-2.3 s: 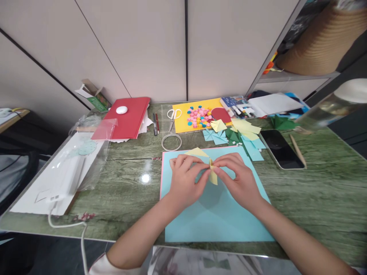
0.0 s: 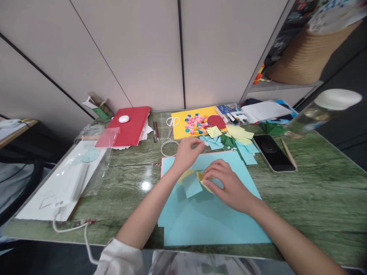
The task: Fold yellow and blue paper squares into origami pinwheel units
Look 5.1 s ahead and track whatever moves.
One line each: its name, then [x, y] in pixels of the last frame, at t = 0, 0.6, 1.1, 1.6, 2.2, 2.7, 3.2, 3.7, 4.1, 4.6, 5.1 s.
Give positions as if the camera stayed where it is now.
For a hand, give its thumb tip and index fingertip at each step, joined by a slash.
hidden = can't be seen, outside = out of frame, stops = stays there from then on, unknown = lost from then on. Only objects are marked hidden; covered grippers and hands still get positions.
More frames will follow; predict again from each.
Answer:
yellow and blue origami assembly: [194, 183] [199, 177] [201, 166] [195, 163] stops
left hand: [207, 143]/[210, 146] [217, 128]/[221, 134] [201, 163]/[205, 163] [204, 165]/[203, 161] [204, 166]/[202, 161] [202, 165]/[203, 165] [203, 165]/[205, 165] [204, 166]/[205, 170] [203, 166]/[205, 170] [202, 165]/[202, 171] [198, 162]/[196, 169]
right hand: [208, 181]/[208, 184] [216, 172]/[215, 175] [223, 167]/[221, 166] [218, 174]/[214, 170] [210, 175]/[207, 175] [212, 171]/[210, 172] [210, 172]/[209, 174] [209, 174]/[208, 176] [211, 177]/[205, 175] [209, 176]/[203, 175] [210, 179]/[205, 176]

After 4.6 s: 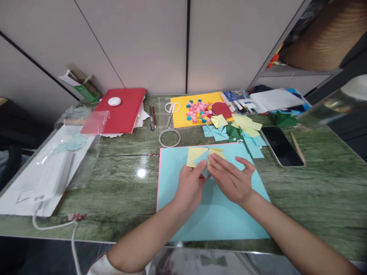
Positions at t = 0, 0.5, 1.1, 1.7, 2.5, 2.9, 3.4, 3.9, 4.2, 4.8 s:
yellow and blue origami assembly: [204, 159] [204, 157] [206, 158] [217, 157] [218, 159] [214, 159] [216, 160] [219, 159] [213, 164] [211, 161]
left hand: [211, 160]/[210, 167] [206, 156]/[203, 163] [206, 156]/[207, 156] [224, 168]/[218, 163] [217, 160]/[216, 159] [221, 166]/[215, 157] [222, 166]/[216, 159] [218, 163]/[219, 158] [223, 168]/[215, 156] [215, 161]/[212, 155]
right hand: [218, 172]/[211, 170] [220, 176]/[215, 172] [229, 168]/[225, 172] [230, 158]/[231, 150] [228, 157]/[228, 155] [225, 160]/[228, 159] [224, 163]/[229, 159] [228, 158]/[230, 155] [222, 162]/[226, 161] [230, 157]/[230, 156]

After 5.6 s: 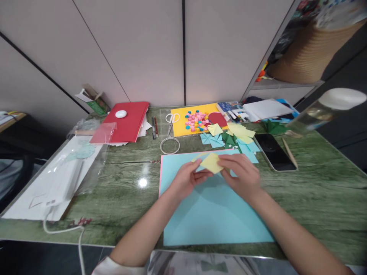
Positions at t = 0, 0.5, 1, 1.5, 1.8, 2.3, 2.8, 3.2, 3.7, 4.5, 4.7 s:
yellow and blue origami assembly: [210, 163] [211, 184] stops
thin white tape roll: [170, 146] [171, 146] [209, 158] [215, 173] [206, 161] [202, 156] [198, 153] [200, 155] [198, 158] [199, 160] [204, 165]
left hand: [203, 157]/[209, 162] [179, 152]/[179, 153] [212, 167]/[213, 167] [229, 186]/[219, 168] [217, 177]/[217, 165] [212, 173]/[216, 162] [209, 170]/[215, 160] [209, 170]/[214, 160] [211, 171]/[214, 165] [211, 174]/[214, 172] [215, 179]/[218, 180]
right hand: [227, 166]/[222, 163] [222, 165]/[219, 164] [221, 170]/[219, 158] [224, 169]/[216, 161] [227, 173]/[220, 160] [226, 170]/[222, 165] [222, 173]/[217, 157] [224, 168]/[218, 161] [221, 167]/[216, 164] [218, 172]/[218, 175] [224, 164]/[224, 165]

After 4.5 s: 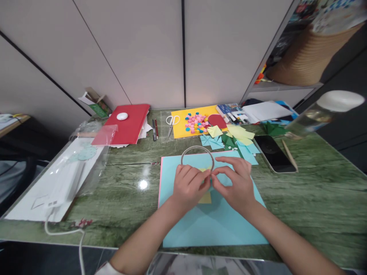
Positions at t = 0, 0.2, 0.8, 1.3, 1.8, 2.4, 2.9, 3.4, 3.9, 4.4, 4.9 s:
yellow and blue origami assembly: [206, 189] [206, 189] [206, 189] [209, 158] [207, 158] [205, 173] [206, 174] [206, 179] [211, 178] [210, 174] [216, 162]
thin white tape roll: [197, 162] [203, 167] [166, 147] [165, 150] stops
left hand: [210, 176]/[212, 173] [214, 181]/[217, 181] [178, 152]/[178, 149] [188, 154]/[188, 153] [204, 164]/[205, 157] [206, 170]/[203, 155] [209, 173]/[208, 170] [207, 172]/[203, 160] [204, 166]/[202, 165] [203, 164]/[199, 164] [231, 187]/[236, 190]
right hand: [216, 174]/[217, 176] [222, 166]/[223, 167] [221, 180]/[210, 158] [230, 160]/[238, 139] [225, 164]/[234, 142] [223, 165]/[222, 145] [222, 165]/[226, 143] [220, 169]/[223, 145] [221, 171]/[235, 145] [220, 172]/[229, 145] [229, 163]/[254, 142]

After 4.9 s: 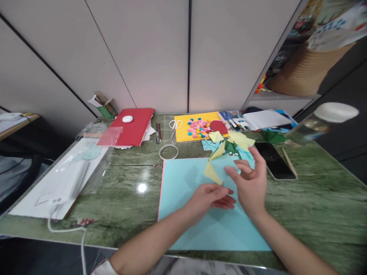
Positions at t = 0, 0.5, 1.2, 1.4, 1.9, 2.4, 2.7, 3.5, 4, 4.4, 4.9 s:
yellow and blue origami assembly: [218, 164] [207, 163] [205, 171] [201, 169] [201, 169] [205, 171] [200, 172] [197, 168] [200, 167] [201, 171] [211, 188]
left hand: [231, 189]/[236, 193] [205, 171]/[204, 165] [212, 173]/[209, 164] [207, 171]/[203, 162] [205, 169]/[203, 164] [213, 175]/[209, 164] [208, 173]/[204, 164] [207, 171]/[202, 162] [208, 172]/[201, 161] [213, 175]/[209, 166] [197, 165]/[198, 163]
right hand: [230, 167]/[253, 148] [222, 173]/[248, 150] [226, 176]/[235, 169] [222, 184]/[227, 172] [222, 181]/[222, 172] [216, 174]/[227, 154] [219, 175]/[230, 158] [215, 177]/[210, 171] [217, 177]/[210, 169] [223, 170]/[236, 151] [227, 169]/[233, 145]

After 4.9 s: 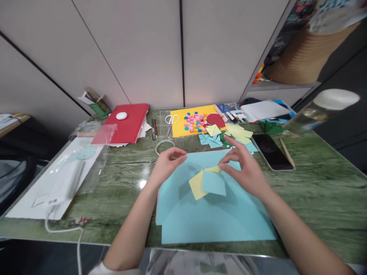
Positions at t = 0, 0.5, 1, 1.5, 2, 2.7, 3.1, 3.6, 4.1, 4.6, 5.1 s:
yellow and blue origami assembly: [208, 183] [205, 184] [200, 163] [203, 163] [203, 164] [205, 173] [203, 192] [204, 184] stops
left hand: [192, 160]/[193, 158] [208, 170]/[207, 168] [208, 187]/[207, 185] [198, 162]/[196, 154] [201, 167]/[199, 160] [204, 173]/[207, 163] [207, 170]/[207, 165] [208, 173]/[203, 168] [208, 172]/[210, 172] [208, 170]/[206, 166] [207, 169]/[206, 164]
right hand: [224, 163]/[229, 138] [216, 170]/[219, 149] [215, 172]/[221, 149] [219, 168]/[225, 140] [216, 167]/[221, 142] [224, 169]/[226, 141] [217, 172]/[221, 142] [216, 167]/[220, 142] [215, 170]/[215, 145] [218, 166]/[220, 143] [216, 169]/[223, 143]

